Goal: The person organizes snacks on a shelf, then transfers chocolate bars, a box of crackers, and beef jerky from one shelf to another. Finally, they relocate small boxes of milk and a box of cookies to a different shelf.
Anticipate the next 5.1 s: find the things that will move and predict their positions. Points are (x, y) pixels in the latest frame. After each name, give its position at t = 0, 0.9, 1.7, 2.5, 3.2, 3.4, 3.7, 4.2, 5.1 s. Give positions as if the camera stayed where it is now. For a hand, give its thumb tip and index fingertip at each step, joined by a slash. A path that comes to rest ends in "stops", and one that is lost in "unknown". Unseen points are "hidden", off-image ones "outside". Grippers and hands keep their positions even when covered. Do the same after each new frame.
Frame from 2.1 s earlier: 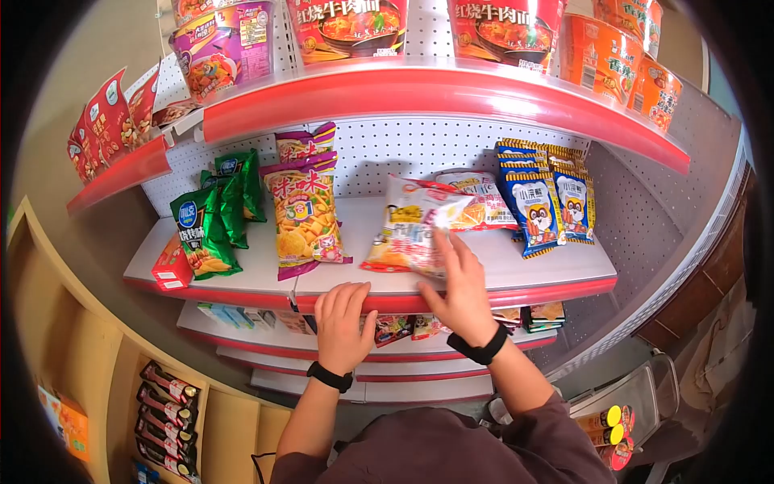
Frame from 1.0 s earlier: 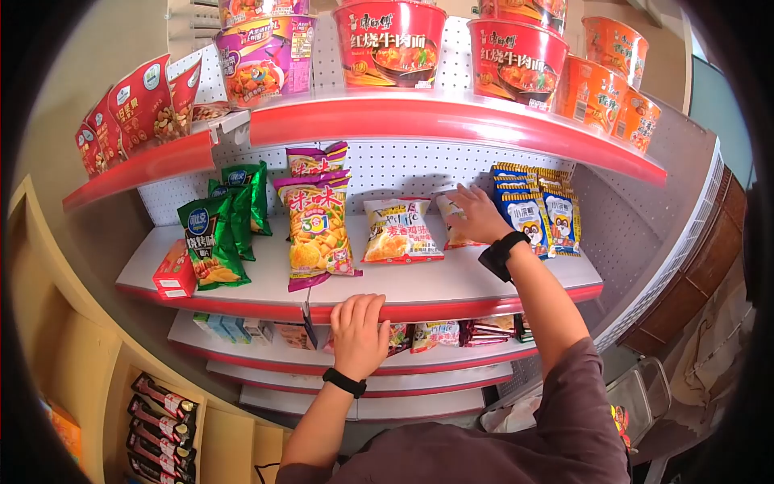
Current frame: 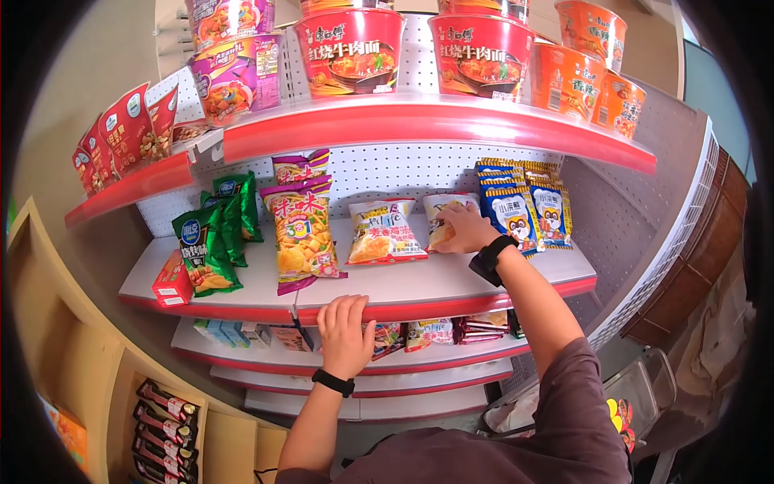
right hand: (438, 253)/(438, 218) (453, 246)/(433, 222) (497, 241)/(502, 210) (502, 244)/(496, 216) (517, 261)/(514, 234) (517, 264)/(516, 234) (517, 263)/(517, 235) (519, 265)/(518, 235) (512, 266)/(517, 234)

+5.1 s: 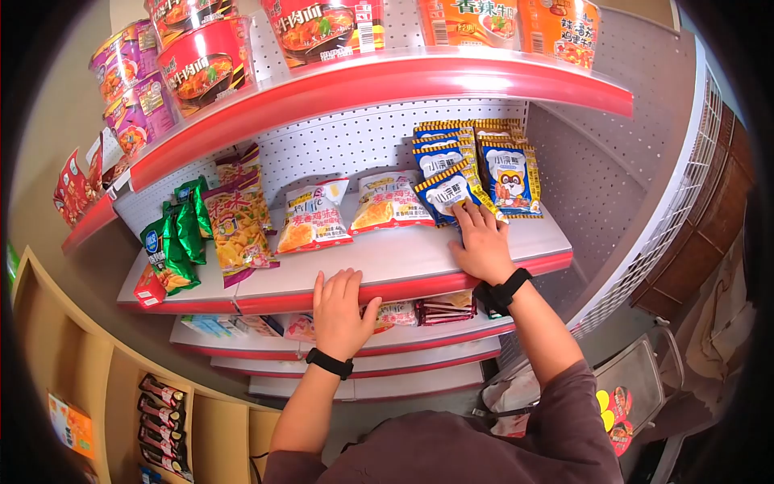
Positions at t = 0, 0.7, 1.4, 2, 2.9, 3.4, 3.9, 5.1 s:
blue raccoon noodle packet: (508, 179) (508, 179) (508, 179) (508, 179) (508, 179) (508, 180) (509, 184) (462, 204)
right hand: (454, 243)/(458, 206) (478, 216)/(486, 193) (465, 239)/(465, 189) (461, 231)/(464, 209) (460, 234)/(445, 208) (518, 204)/(544, 183) (524, 196)/(540, 184) (465, 244)/(453, 221)

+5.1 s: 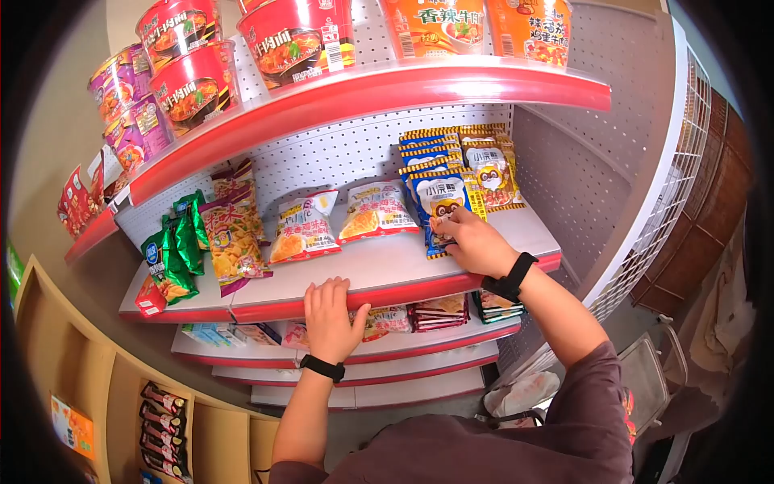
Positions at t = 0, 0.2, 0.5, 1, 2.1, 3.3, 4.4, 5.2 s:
right hand: (450, 249)/(436, 227) (446, 246)/(432, 221) (445, 251)/(438, 232) (452, 247)/(453, 212) (407, 298)/(406, 272) (315, 395)/(308, 387) (234, 458)/(226, 448) (239, 468)/(233, 458)

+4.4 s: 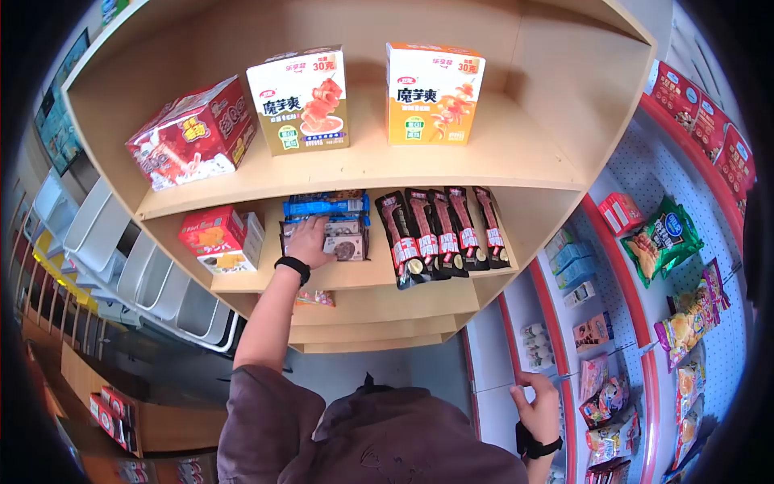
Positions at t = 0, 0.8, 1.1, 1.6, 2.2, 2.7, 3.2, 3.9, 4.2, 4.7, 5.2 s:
brown chocolate cookie packs: (327, 240) (332, 256) (400, 341) (431, 377) (514, 418) (554, 438) (557, 442) (550, 434) (542, 425) (405, 313) (329, 253)
left hand: (332, 259)/(325, 219) (331, 277)/(327, 248) (389, 353)/(399, 327) (413, 389)/(433, 366) (481, 405)/(501, 376) (529, 415)/(539, 393) (529, 424)/(542, 400) (520, 419)/(532, 395) (516, 413)/(524, 387) (365, 304)/(358, 290) (304, 246)/(293, 239)
right hand: (514, 392)/(523, 378) (495, 392)/(504, 380) (459, 383)/(479, 359) (440, 399)/(450, 380) (506, 447)/(529, 428) (551, 458)/(570, 441) (553, 461)/(570, 445) (547, 453)/(564, 437) (542, 446)/(562, 425) (532, 416)/(545, 394) (517, 405)/(527, 387)

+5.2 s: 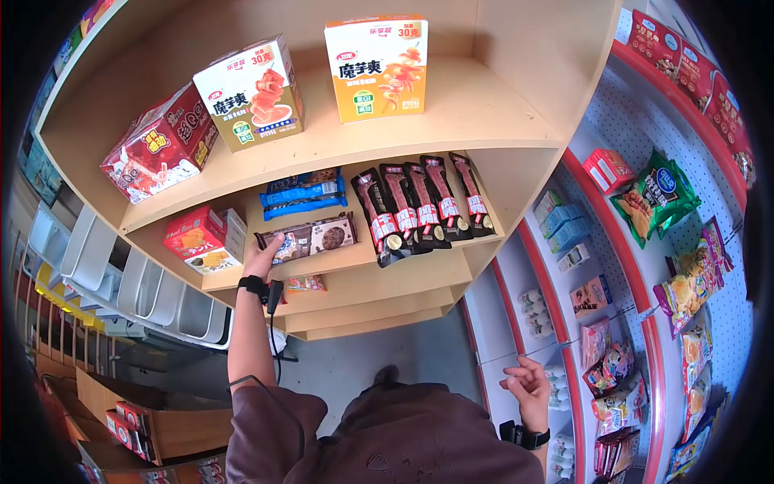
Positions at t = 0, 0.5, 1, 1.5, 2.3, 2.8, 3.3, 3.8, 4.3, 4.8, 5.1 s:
red cracker boxes: (607, 171) (607, 171) (607, 171) (607, 171) (607, 171) (607, 171) (607, 171) (607, 171) (599, 165) (598, 184) (574, 278)
left hand: (281, 235)/(272, 229) (290, 245)/(290, 217) (302, 248)/(305, 231) (302, 252)/(302, 229) (453, 353)/(468, 339) (449, 353)/(460, 345) (481, 336)/(490, 323) (614, 170)/(566, 160) (608, 162)/(579, 161) (578, 192)/(583, 189) (534, 283)/(555, 281)
right hand: (510, 379)/(519, 360) (505, 376)/(512, 360) (512, 379)/(516, 366) (512, 382)/(515, 371) (534, 393)/(539, 385) (656, 389)/(678, 383) (648, 380)/(669, 376) stops

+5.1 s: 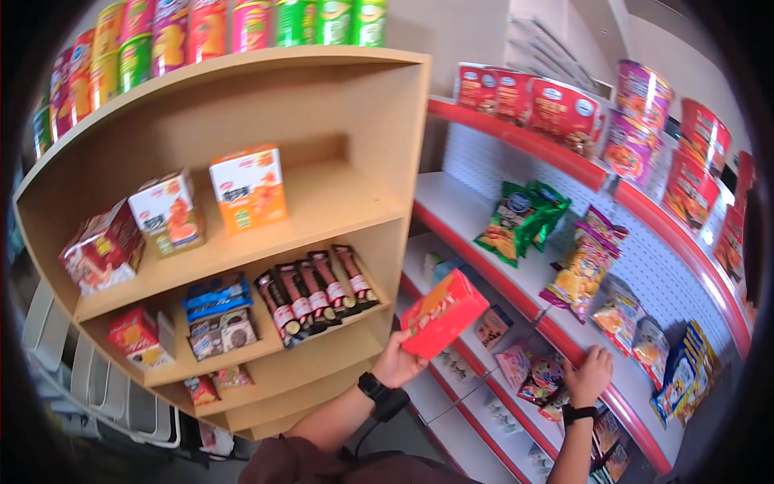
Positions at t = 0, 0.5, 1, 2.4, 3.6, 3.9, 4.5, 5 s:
red cracker boxes: (443, 315) (450, 383) (376, 353) (327, 355) (341, 188) stops
left hand: (404, 328)/(427, 323) (393, 391)/(425, 399) (318, 352)/(342, 334) (304, 374)/(338, 373) (270, 409)/(286, 405) (264, 413)/(279, 409) (286, 410)/(299, 407) (302, 384)/(303, 379)
right hand: (569, 364)/(593, 352) (461, 411)/(478, 346) (380, 401)/(392, 341) (348, 359)/(332, 315) (366, 206)/(340, 158) (363, 203)/(335, 152) (382, 385)/(379, 368) (442, 437)/(449, 424)

